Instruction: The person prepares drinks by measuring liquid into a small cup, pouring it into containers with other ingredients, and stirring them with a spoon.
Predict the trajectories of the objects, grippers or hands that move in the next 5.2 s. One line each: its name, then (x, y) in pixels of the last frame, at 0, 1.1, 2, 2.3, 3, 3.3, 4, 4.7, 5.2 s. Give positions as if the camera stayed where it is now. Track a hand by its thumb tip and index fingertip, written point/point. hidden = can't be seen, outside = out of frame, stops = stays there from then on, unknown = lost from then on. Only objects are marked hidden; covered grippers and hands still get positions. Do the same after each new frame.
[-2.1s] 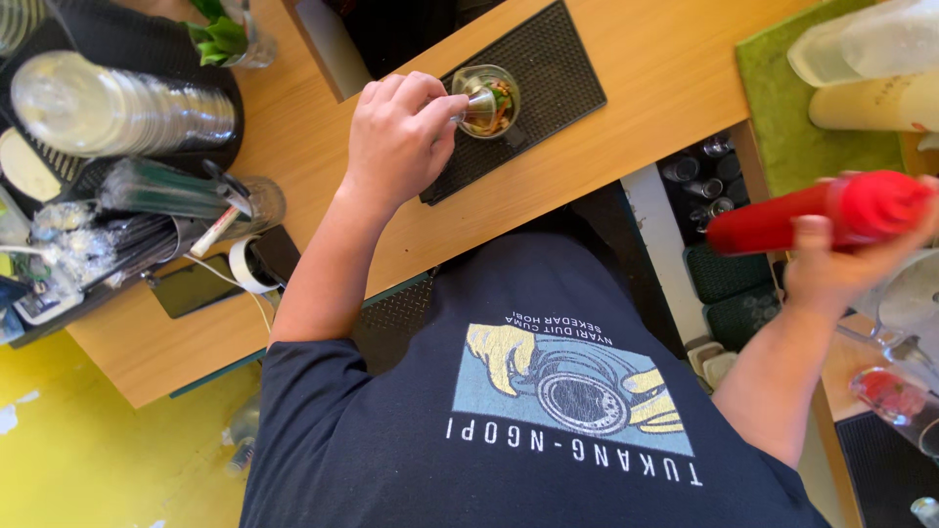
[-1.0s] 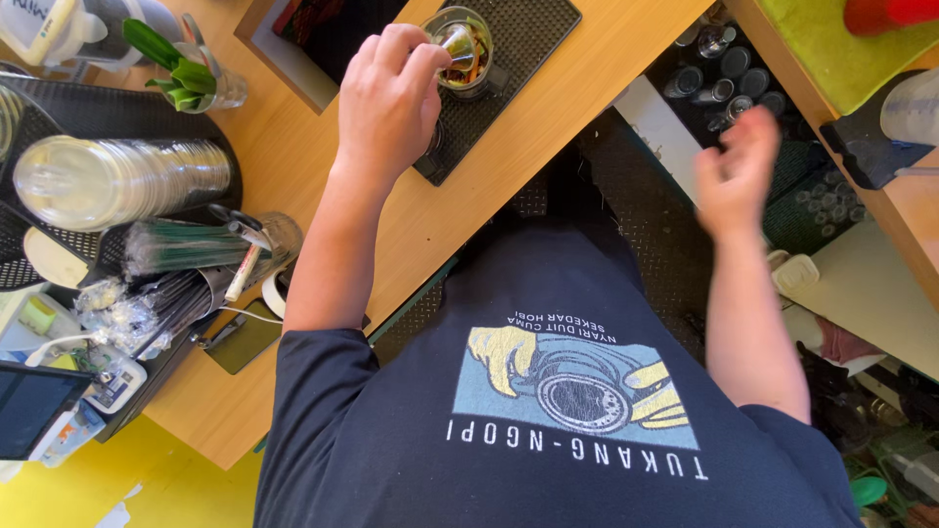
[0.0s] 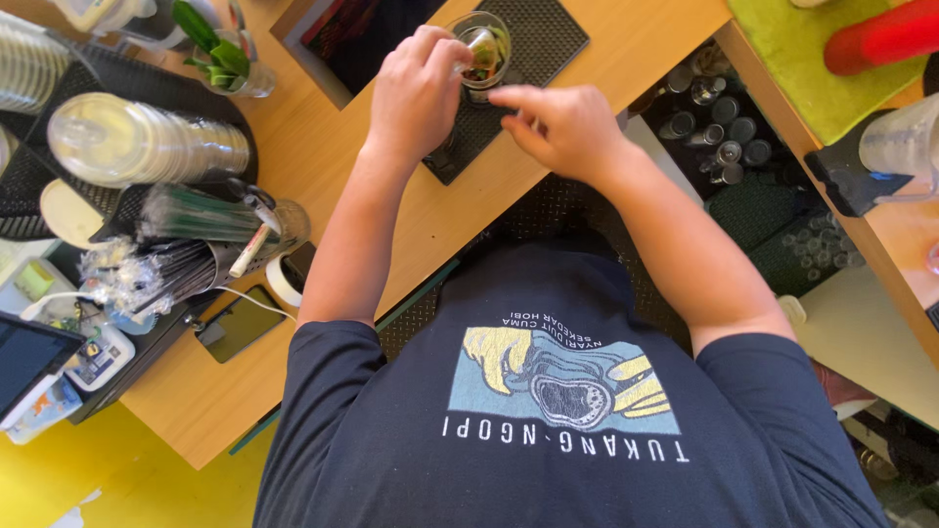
small clear jigger measuring cup: (472, 59) (471, 50) (503, 29) (512, 22) (498, 17) (500, 20) (487, 17) (486, 11) (487, 9)
left hand: (454, 76)/(461, 58) (456, 76)/(464, 56) (459, 71)/(468, 49) (460, 56)/(463, 38) (459, 57)/(459, 42) (461, 58)/(460, 45) (460, 47)/(449, 34) (449, 37)/(440, 28) (452, 18)/(434, 10)
right hand: (512, 125)/(501, 100) (487, 125)/(471, 85) (694, 415)/(741, 395) (711, 413)/(801, 421) (624, 285)/(630, 293) (632, 279)/(629, 282) (744, 364)/(664, 329) (780, 448)/(695, 457) (804, 451)/(699, 470)

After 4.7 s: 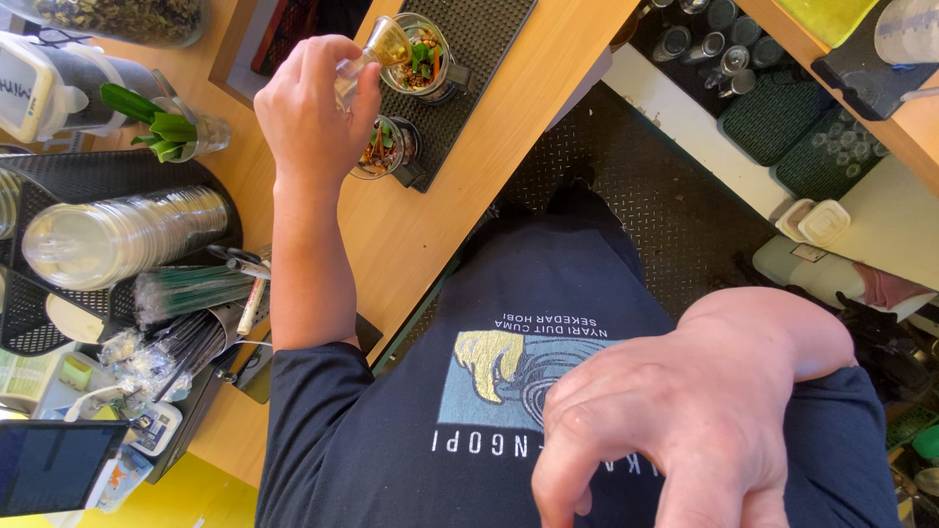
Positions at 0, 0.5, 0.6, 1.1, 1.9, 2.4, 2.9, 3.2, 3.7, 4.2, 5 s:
small clear jigger measuring cup: (374, 56) (381, 42) (373, 36) (354, 120) outside outside outside outside outside stops
left hand: (367, 62)/(353, 56) (367, 36)/(346, 33) (353, 24)/(340, 24) (321, 139)/(333, 118) (602, 18)/outside outside (609, 82)/(602, 69) (537, 184)/(531, 176) (418, 198)/(416, 197) stops
right hand: outside/(690, 504) outside/(695, 521) outside/(680, 519) (616, 228)/(583, 207) (723, 236)/(727, 253) (800, 232)/(784, 234) (738, 215)/(739, 218) (684, 170)/(679, 169) (476, 185)/(456, 175) (407, 201)/(365, 147) (470, 188)/(464, 182)

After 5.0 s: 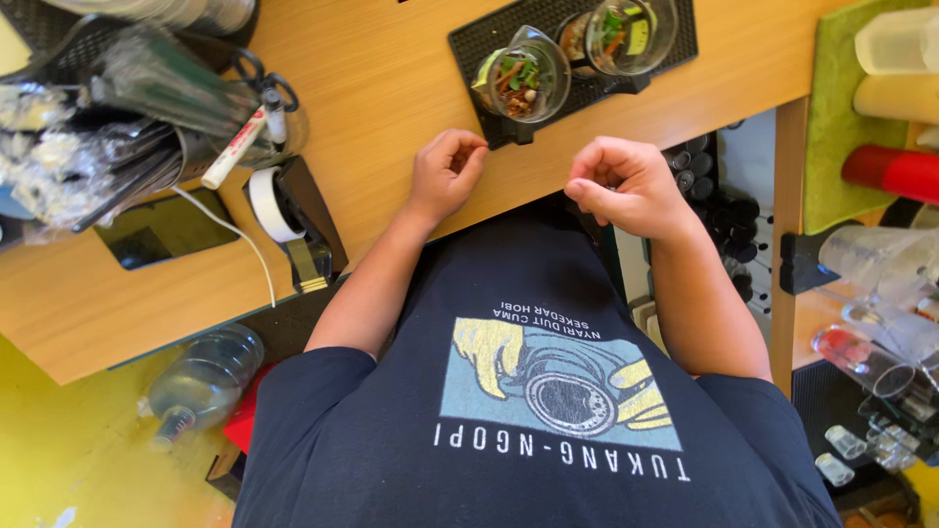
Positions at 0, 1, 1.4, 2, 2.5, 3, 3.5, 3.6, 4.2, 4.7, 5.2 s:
glass mug of pink drink with a teal straw: (860, 359) (860, 359) (860, 359) (860, 359) (860, 359) (860, 359) (860, 359) (860, 359) (870, 408) outside outside
left hand: (484, 149)/(481, 149) (596, 215)/(607, 223) (673, 277)/(667, 267) (804, 252)/(839, 202) (797, 258)/(813, 238) outside (928, 286)/outside (929, 287)/outside (915, 284)/outside (913, 286)/outside (911, 282)/outside
right hand: (579, 184)/(575, 174) (597, 311)/(592, 308) (599, 335)/(588, 335) (692, 357)/(675, 354) (655, 372)/(645, 378) (775, 305)/(814, 309) (816, 369)/(845, 402) (819, 364)/(867, 406) (848, 382)/(879, 418) outside outside

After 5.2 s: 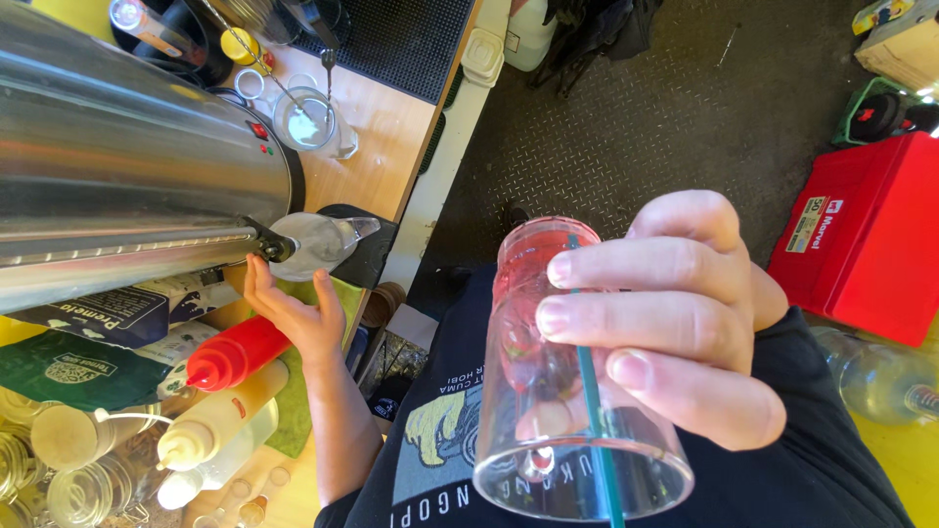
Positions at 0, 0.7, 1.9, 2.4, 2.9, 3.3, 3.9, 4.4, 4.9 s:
glass mug of pink drink with a teal straw: (572, 374) (571, 388) (580, 357) (478, 314) (505, 184) (404, 106) (375, 109) (391, 202) (391, 202)
left hand: (320, 270)/(260, 259) (317, 267)/(259, 257) (268, 267)/(255, 254) (286, 266)/(259, 249) (290, 303)/(285, 275) (418, 351)/(399, 339) (464, 437)/(448, 432) (514, 487)/(504, 484) (528, 496)/(518, 493)
right hand: (518, 419)/(642, 362) (533, 443)/(642, 396) (557, 470)/(590, 445) (498, 376)/(509, 368) (536, 256)/(563, 226) (429, 108)/(400, 47) (401, 89)/(372, 21) (360, 207)/(334, 166) (367, 160)/(346, 127)

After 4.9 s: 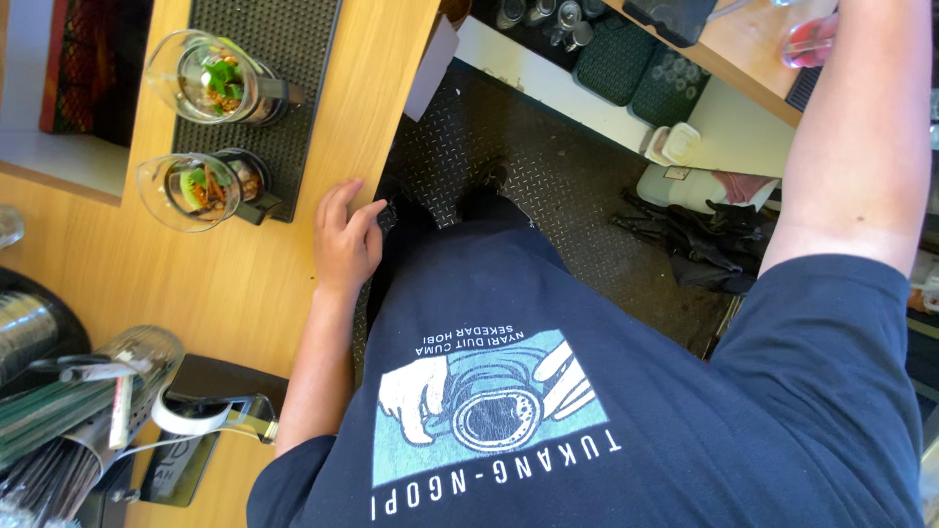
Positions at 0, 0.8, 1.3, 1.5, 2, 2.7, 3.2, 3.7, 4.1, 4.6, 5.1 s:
translucent plastic measuring jug: outside outside outside outside outside (328, 16) (260, 30) (241, 31) (228, 35) (206, 66) (202, 66)
left hand: (370, 218)/(380, 205) (349, 231)/(354, 220) (325, 236)/(329, 229) (331, 231)/(336, 224) (341, 210)/(345, 203) stops
right hand: (769, 22)/outside outside (753, 3)/(762, 11) (740, 4)/(746, 17) (669, 53)/(676, 50) (403, 39)/(434, 18) (322, 51)/(356, 9) (312, 51)/(339, 10) (306, 55)/(332, 13) (291, 82)/(312, 34) (286, 70)/(299, 14)

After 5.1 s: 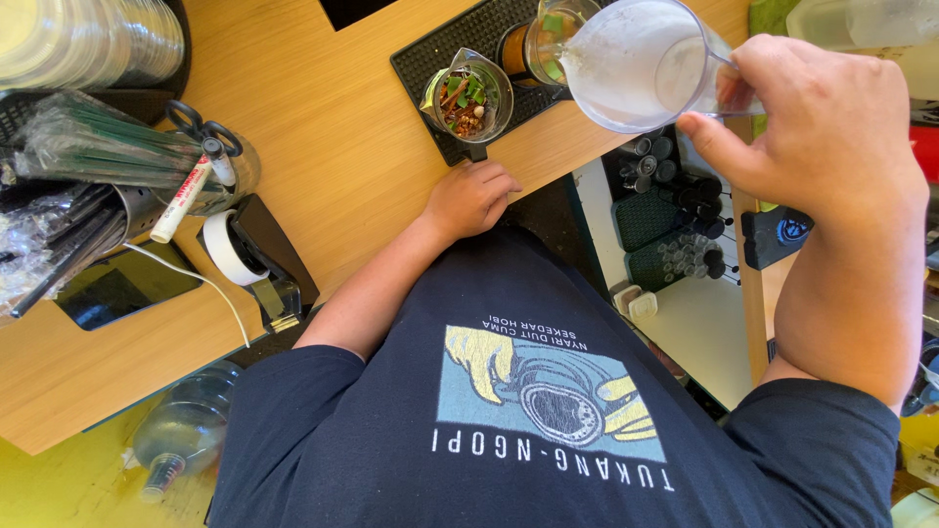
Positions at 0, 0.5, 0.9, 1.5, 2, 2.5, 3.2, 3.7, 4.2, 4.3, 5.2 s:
translucent plastic measuring jug: (643, 66) (655, 55) (663, 44) (684, 74) (771, 209) (820, 251) (844, 235) (844, 235) (844, 235) (844, 235) hidden
long metal bar spoon with fork end: hidden hidden hidden hidden hidden (889, 336) (894, 338) (853, 271) (743, 94) (669, 46) (620, 17)
left hand: (504, 197)/(513, 192) (505, 197)/(514, 191) (506, 197)/(514, 191) (504, 194)/(513, 190) (506, 188)/(518, 188) (503, 163)/(510, 166) (480, 150)/(485, 150) (495, 178)/(500, 176) (453, 169)/(460, 165) (452, 168)/(459, 162) (446, 157)/(449, 152)
right hand: (688, 121)/(749, 109) (701, 108)/(760, 98) (700, 106)/(753, 89) (725, 142)/(737, 136) (762, 254)/(749, 260) (792, 271)/(789, 266) (881, 339)/(889, 330) (906, 309)/(878, 299) (770, 104)/(740, 90) (684, 45)/(667, 52) (584, 25)/(600, 30)

